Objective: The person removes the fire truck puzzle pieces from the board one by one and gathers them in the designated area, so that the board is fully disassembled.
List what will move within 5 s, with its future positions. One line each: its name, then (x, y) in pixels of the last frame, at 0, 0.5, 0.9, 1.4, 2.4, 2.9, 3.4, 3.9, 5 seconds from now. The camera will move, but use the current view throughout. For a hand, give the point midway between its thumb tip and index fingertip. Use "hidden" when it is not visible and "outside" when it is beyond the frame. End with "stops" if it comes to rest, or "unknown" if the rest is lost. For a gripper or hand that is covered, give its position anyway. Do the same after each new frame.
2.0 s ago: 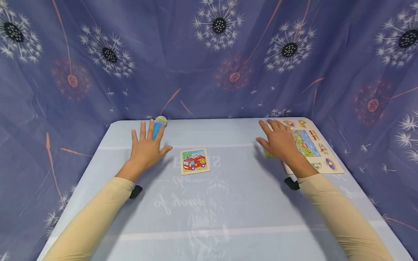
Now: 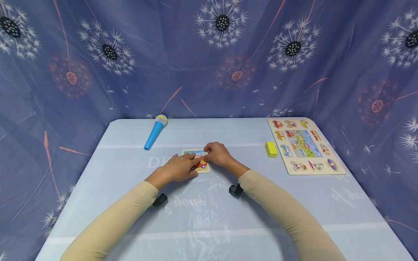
puzzle piece with blue sky and white ladder: (203, 154) (203, 153) (201, 153) (201, 154) (248, 150) stops
right hand: (204, 156) (204, 155) (202, 153) (202, 154) (251, 150) (248, 149) (215, 156) (204, 163) (206, 160)

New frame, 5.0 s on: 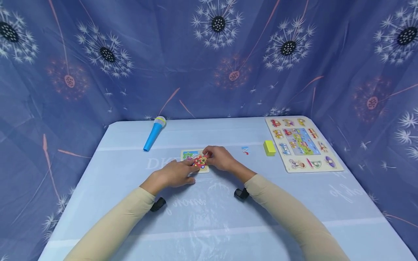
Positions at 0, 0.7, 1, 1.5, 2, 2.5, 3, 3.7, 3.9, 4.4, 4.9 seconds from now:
red puzzle piece with yellow hose reel: (202, 159) (248, 161) stops
corner puzzle piece with rear wheel: (203, 167) (203, 167) (203, 167) (203, 167) (203, 167) (203, 167) (202, 167) (203, 166) (203, 166) (210, 168) (250, 168)
left hand: (197, 177) (197, 177) (197, 176) (197, 176) (195, 167) stops
right hand: (204, 160) (251, 162) (252, 160) (251, 158) (231, 156) (204, 165) (202, 168) (202, 169) (202, 169) (210, 170) (250, 170)

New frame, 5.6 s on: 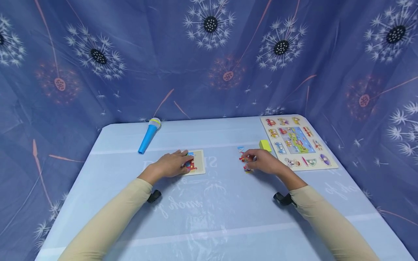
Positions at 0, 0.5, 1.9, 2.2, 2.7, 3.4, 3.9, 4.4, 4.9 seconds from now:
puzzle piece with blue sky and green tab: (191, 154) (191, 154) (190, 154) (190, 154) (215, 151) (229, 150) stops
right hand: (244, 164) (209, 156) (192, 156) (192, 154) (218, 150) (234, 146) (207, 158) (189, 163) (188, 162)

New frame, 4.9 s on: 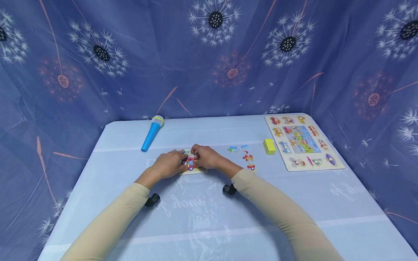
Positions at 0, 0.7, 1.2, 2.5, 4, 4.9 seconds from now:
red puzzle piece with truck body: (194, 159) (199, 158) (236, 158) stops
red edge puzzle piece with front wheel: (193, 167) (193, 167) (193, 167) (192, 168) (202, 167) (237, 169)
right hand: (191, 161) (199, 159) (236, 158) (192, 169) (204, 169) (239, 171)

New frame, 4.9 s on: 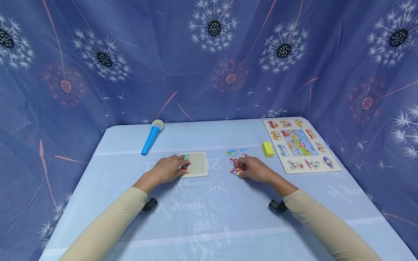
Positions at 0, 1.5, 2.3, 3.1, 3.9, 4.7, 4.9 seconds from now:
right hand: (238, 173) (187, 163) (185, 159) (186, 159) (187, 162) (188, 162) (193, 160)

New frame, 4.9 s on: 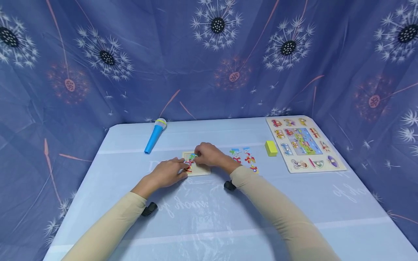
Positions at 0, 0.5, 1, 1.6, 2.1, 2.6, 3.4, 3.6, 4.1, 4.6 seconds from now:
corner puzzle piece with green tree: (193, 157) (223, 151) stops
puzzle piece with truck windshield: (188, 162) (188, 162) (188, 162) (189, 163) (191, 161) (194, 161) (225, 160) stops
left hand: (187, 173) (187, 172) (186, 171) (189, 163) stops
right hand: (195, 159) (223, 151) (213, 144) (188, 165) (190, 165) (194, 164) (226, 162) (221, 161) (191, 167) (187, 168)

